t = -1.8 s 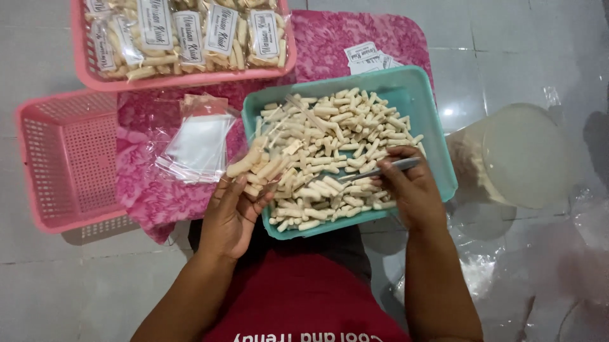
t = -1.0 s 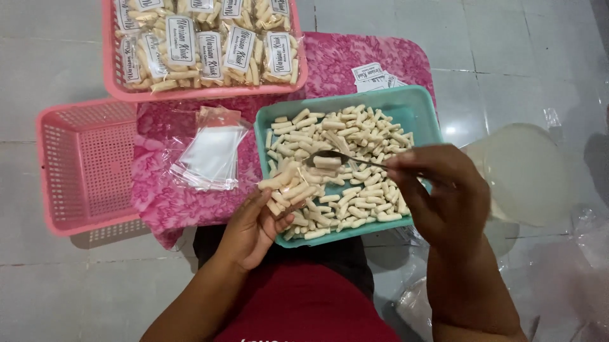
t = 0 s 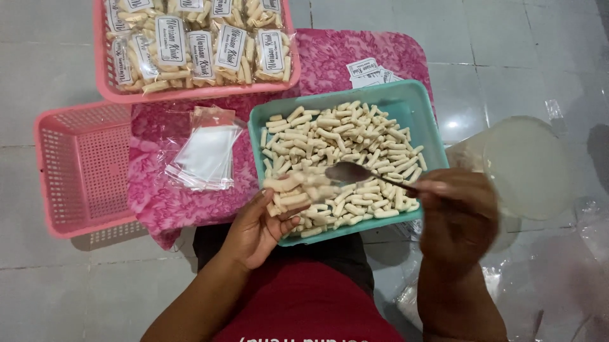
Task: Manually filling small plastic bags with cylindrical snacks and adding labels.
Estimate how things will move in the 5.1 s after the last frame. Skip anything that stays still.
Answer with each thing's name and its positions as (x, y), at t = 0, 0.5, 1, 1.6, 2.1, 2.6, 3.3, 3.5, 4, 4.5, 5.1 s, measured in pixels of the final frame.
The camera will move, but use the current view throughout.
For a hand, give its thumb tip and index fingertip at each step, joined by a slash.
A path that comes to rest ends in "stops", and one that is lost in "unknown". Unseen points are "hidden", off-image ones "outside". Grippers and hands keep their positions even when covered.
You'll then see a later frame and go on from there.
metal spoon: (390, 181) (387, 186) (347, 186) (418, 156) (363, 180) (381, 176) (398, 196) (380, 199) (369, 194) stops
small clear plastic bag of snacks: (297, 190) (296, 193) (268, 176) (283, 182) (288, 189) (292, 190) (293, 183) (293, 190) (312, 196) (312, 222) (306, 207)
left hand: (268, 193)/(286, 183) (270, 194)/(292, 187) (235, 185)/(256, 173) (253, 190)/(270, 178) (258, 193)/(275, 177) (260, 195)/(280, 182) (260, 189)/(279, 174) (267, 200)/(279, 179) (286, 201)/(295, 185) (309, 240)/(307, 210) (298, 216)/(300, 206)
right hand: (423, 192)/(441, 188) (442, 203)/(462, 188) (366, 176)/(365, 169) (466, 150)/(479, 136) (416, 186)/(436, 168) (438, 192)/(463, 181) (433, 194)/(441, 190) (417, 216)/(421, 211) (345, 203)/(353, 175) (329, 219)/(331, 192) (305, 229)/(315, 202)

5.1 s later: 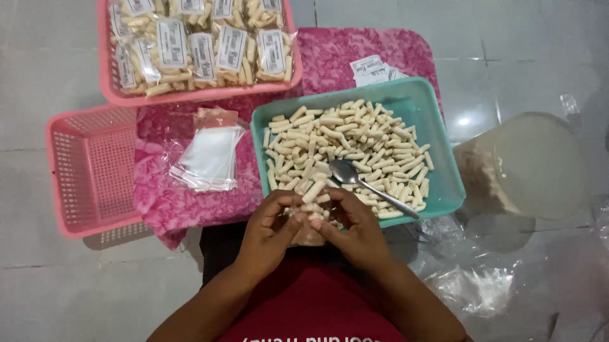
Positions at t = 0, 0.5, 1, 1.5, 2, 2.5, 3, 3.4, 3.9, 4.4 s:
small clear plastic bag of snacks: (310, 204) (315, 213) (306, 211) (299, 209) (305, 213) (314, 242) (310, 238) (314, 241) (313, 236) (312, 234)
left hand: (302, 214)/(304, 204) (306, 224)/(301, 217) (311, 224)/(305, 202) (299, 207)/(297, 206) (302, 210)/(304, 203) (316, 232)/(317, 228) (309, 216)/(313, 197) (318, 238)/(320, 229) (316, 232)/(319, 221) (312, 222)/(319, 218)
right hand: (309, 227)/(319, 200) (319, 228)/(317, 212) (320, 214)/(319, 199) (325, 201)/(319, 191) (312, 216)/(319, 195) (338, 192)/(345, 179) (324, 213)/(334, 182) (327, 208)/(346, 174) (323, 213)/(340, 178) (330, 216)/(344, 180)

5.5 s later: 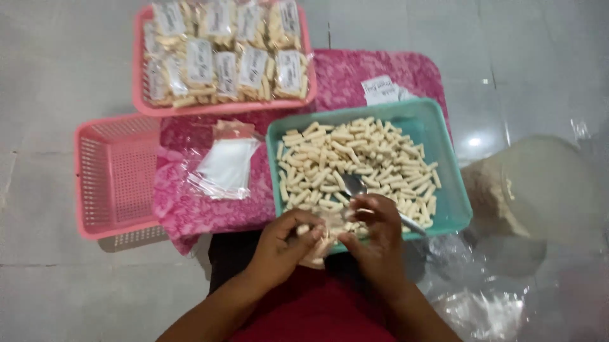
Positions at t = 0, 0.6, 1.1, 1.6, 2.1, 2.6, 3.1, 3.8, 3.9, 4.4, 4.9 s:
small clear plastic bag of snacks: (323, 235) (334, 244) (332, 246) (333, 250) (301, 230) (247, 205) (254, 200) (244, 197) (244, 198) (267, 195) (291, 187)
left hand: (317, 235)/(320, 227) (329, 267)/(338, 248) (327, 266)/(336, 243) (328, 268)/(341, 246) (297, 257)/(305, 225) (256, 222)/(252, 202) (259, 216)/(261, 204) (253, 215)/(252, 195) (252, 213)/(247, 195) (276, 214)/(274, 197) (299, 208)/(291, 187)
right hand: (340, 238)/(371, 202) (364, 236)/(378, 212) (362, 252)/(370, 232) (363, 255)/(363, 249) (383, 252)/(384, 223) (505, 233)/(514, 221) (491, 227)/(488, 219) (468, 207)/(459, 197) (483, 206)/(466, 198) (470, 232)/(455, 219) (463, 241)/(451, 221)

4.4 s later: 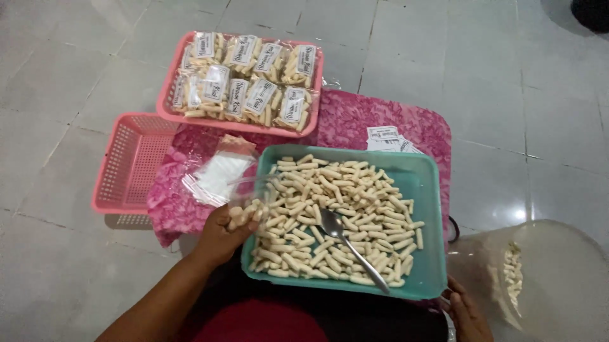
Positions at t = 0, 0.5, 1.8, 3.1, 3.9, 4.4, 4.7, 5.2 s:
small clear plastic bag of snacks: (247, 209) (271, 207) (231, 209) (251, 213) (269, 272) (268, 282) (268, 276) (267, 268)
white printed paper label: (383, 134) (383, 134) (383, 134) (373, 120) (298, 262) (296, 273) (286, 268) (322, 265)
left hand: (252, 228)/(254, 213) (272, 227)/(272, 207) (236, 223)/(231, 205) (246, 227)/(255, 212) (258, 290)/(270, 267) (262, 303)/(275, 278) (263, 294)/(275, 271) (261, 288)/(273, 266)
right hand: (456, 297)/(444, 279) (442, 303)/(435, 279) (464, 199)/(479, 162) (378, 125)/(380, 119) (306, 280)/(305, 271) (304, 286)/(307, 272) (300, 281)/(298, 272) (334, 277)/(334, 268)

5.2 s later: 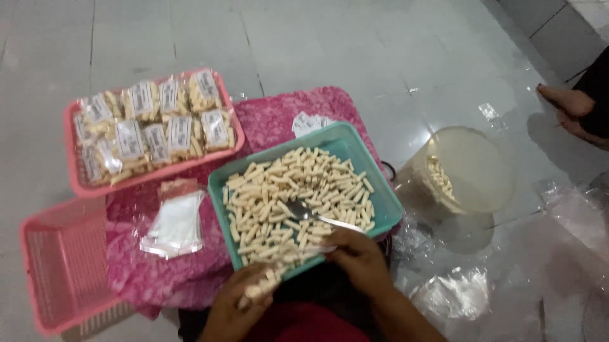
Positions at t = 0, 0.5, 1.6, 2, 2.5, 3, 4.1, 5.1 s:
small clear plastic bag of snacks: (266, 280) (250, 259) (246, 252) (247, 254) (255, 256) (255, 258) (255, 258) (252, 262)
white printed paper label: (314, 250) (324, 231) (291, 229) (260, 251) (268, 251) (269, 253) (258, 260) (255, 270)
left hand: (269, 301)/(271, 275) (252, 280)/(259, 259) (224, 258)/(228, 239) (228, 259)/(234, 241) (246, 265)/(229, 243) (242, 271)/(221, 233) (251, 276)/(235, 239) (256, 276)/(248, 249)
right hand: (329, 254)/(326, 247) (346, 235)/(339, 223) (307, 223)/(303, 219) (278, 244)/(274, 239) (274, 256)/(276, 251) (275, 253)/(279, 239) (278, 253)/(282, 239) (272, 268)/(275, 257)

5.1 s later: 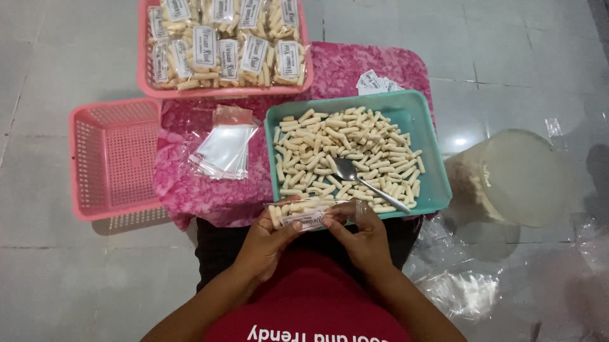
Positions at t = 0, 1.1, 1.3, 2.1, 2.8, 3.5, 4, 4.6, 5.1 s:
small clear plastic bag of snacks: (303, 213) (317, 227) (321, 233) (301, 198) (309, 204) (311, 223) (307, 226) (304, 216) (303, 252)
white printed paper label: (304, 220) (320, 237) (321, 241) (306, 205) (310, 212) (313, 230) (309, 231) (306, 225) (303, 254)
left hand: (303, 227)/(297, 200) (306, 243)/(307, 209) (311, 252)/(313, 229) (300, 220)/(297, 194) (312, 219)/(306, 203) (303, 209)/(307, 208) (300, 209)/(306, 211) (296, 207)/(299, 206) (290, 246)/(289, 248)
right hand: (323, 223)/(328, 213) (331, 241)/(329, 222) (330, 249)/(327, 217) (344, 211)/(354, 188) (311, 219)/(315, 196) (320, 208)/(317, 205) (315, 213)/(322, 194) (317, 215)/(317, 206) (326, 259)/(315, 250)

